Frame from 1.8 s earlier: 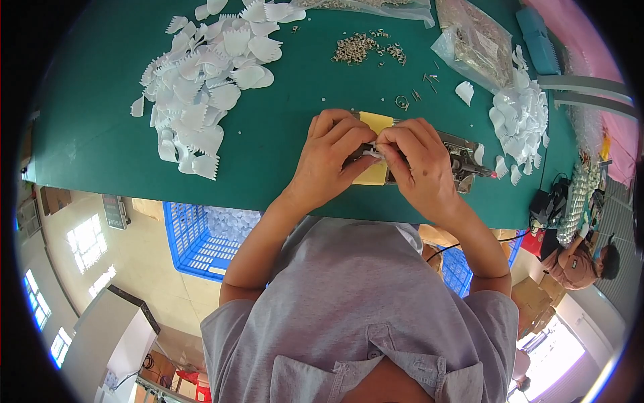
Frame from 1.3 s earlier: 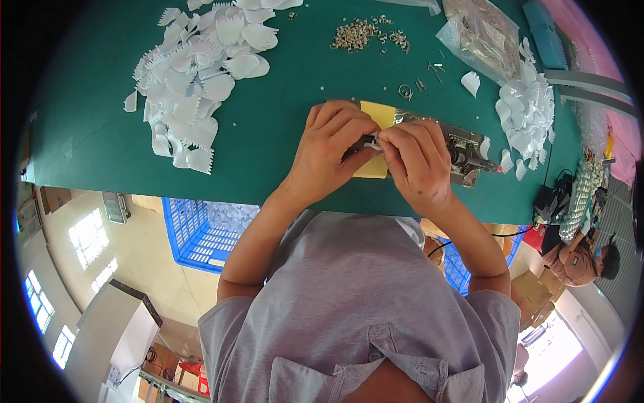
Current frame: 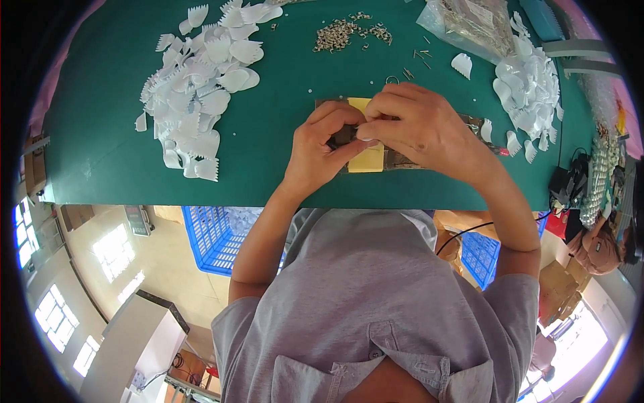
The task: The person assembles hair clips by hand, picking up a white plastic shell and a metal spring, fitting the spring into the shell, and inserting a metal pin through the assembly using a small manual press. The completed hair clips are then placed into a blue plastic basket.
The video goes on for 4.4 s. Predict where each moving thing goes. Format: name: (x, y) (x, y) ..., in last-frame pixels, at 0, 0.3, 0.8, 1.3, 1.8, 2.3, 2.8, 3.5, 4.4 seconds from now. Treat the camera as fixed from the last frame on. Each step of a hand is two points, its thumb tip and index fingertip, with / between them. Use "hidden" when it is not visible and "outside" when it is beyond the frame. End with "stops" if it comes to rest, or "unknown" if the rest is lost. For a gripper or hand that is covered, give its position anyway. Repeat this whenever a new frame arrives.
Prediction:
white plastic hair clip: (366, 137) (366, 136) (366, 133) (367, 133) (366, 135) (367, 134) (345, 161) hidden hidden
red-handled press lever: (500, 151) (500, 151) (498, 149) (497, 148) (498, 150) (527, 161) (513, 154) (499, 150) (499, 150)
white plastic clip shell: (462, 64) (462, 64) (462, 64) (462, 64) (462, 64) (462, 64) (462, 64) (462, 64) (369, 107)
left hand: (369, 140)/(362, 124) (369, 141)/(362, 126) (367, 141)/(363, 127) (367, 141)/(364, 125) (366, 141)/(365, 126) (367, 140)/(365, 127) (361, 172)/(346, 152) (230, 101)/(246, 78) (358, 151)/(367, 148)
right hand: (382, 139)/(374, 132) (380, 139)/(376, 133) (441, 114)/(431, 96) (506, 143)/(501, 137) (505, 143)/(500, 138) (554, 150)/(534, 151) (535, 144)/(522, 138) (455, 49)/(457, 41) (385, 110)/(377, 95)

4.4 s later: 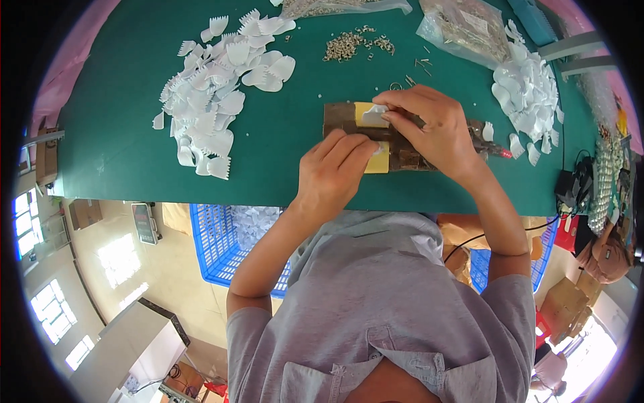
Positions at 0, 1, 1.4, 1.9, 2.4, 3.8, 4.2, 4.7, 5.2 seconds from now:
white plastic clip shell: (378, 149) (372, 137) stops
white plastic clip shell: (375, 111) (372, 128) (370, 130) (374, 129) (373, 131) (376, 132) (376, 132) (373, 133) (369, 135)
thin metal pin: hidden hidden hidden hidden (415, 101) (392, 136) (392, 136) hidden hidden
small metal spring: hidden hidden hidden hidden hidden (373, 58) (376, 82) (370, 132) (370, 136)
left hand: (366, 154)/(374, 149) (369, 145)/(364, 120) (363, 144)/(361, 124) (367, 146)/(365, 126) stops
right hand: (389, 113)/(382, 98) (385, 139)/(388, 126) (434, 63)/(433, 56) (435, 55)/(439, 54) (422, 97)/(413, 79) (378, 61)/(379, 56) (379, 80)/(382, 77) (379, 132)/(382, 126) (377, 136)/(383, 133)

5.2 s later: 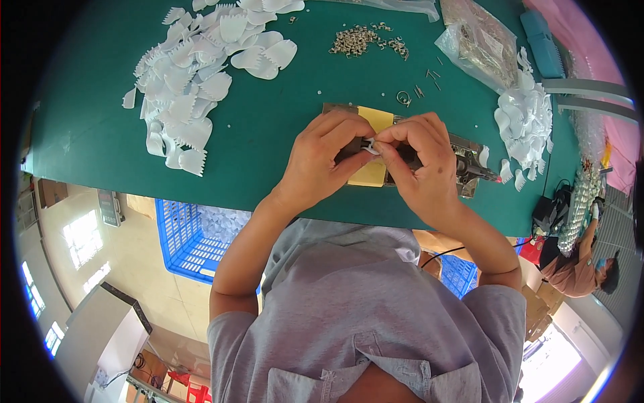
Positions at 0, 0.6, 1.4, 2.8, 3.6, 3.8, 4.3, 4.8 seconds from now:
white plastic clip shell: (370, 150) (375, 144) (370, 136) hidden hidden hidden hidden hidden
white plastic clip shell: (369, 142) (376, 132) (372, 128) hidden hidden hidden hidden hidden
white plastic clip shell: (281, 53) (281, 53) (281, 53) (288, 52) (384, 179) (377, 159) (378, 151) (374, 148)
white plastic clip shell: hidden hidden hidden hidden (471, 137) (391, 120) (369, 138) (371, 137)
left hand: (363, 151)/(365, 135) (369, 142)/(368, 127) (369, 143)/(366, 130) (288, 65)/(272, 51) (364, 186)/(372, 177) (347, 168)/(358, 154) (355, 153)/(364, 104) (360, 153)/(372, 114)
right hand: (379, 145)/(387, 144) (411, 129)/(411, 116) (489, 177)/(494, 164) (520, 163)/(512, 160) (478, 131)/(481, 116) (400, 120)/(400, 109) (380, 139)/(373, 117) (385, 158)/(390, 153)

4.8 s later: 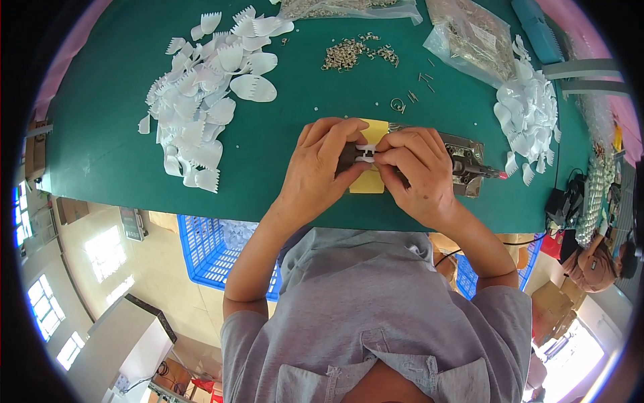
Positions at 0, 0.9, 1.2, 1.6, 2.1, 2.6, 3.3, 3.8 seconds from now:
thin metal pin: hidden (395, 136) (379, 153) (384, 157) (384, 157) (384, 157) hidden hidden
small metal spring: hidden hidden hidden hidden (389, 64) (388, 86) (372, 145) (367, 152)
left hand: (359, 164)/(364, 127) (364, 164)/(364, 147) (368, 164)/(364, 144) (365, 163)/(364, 147) (366, 165)/(364, 149) (366, 164)/(364, 147) stops
right hand: (382, 166)/(384, 162) (404, 140)/(408, 131) (389, 154)/(389, 145) (443, 75)/(444, 69) (396, 62)/(399, 57) (395, 86)/(400, 85) (379, 144)/(385, 141) (376, 150)/(381, 147)

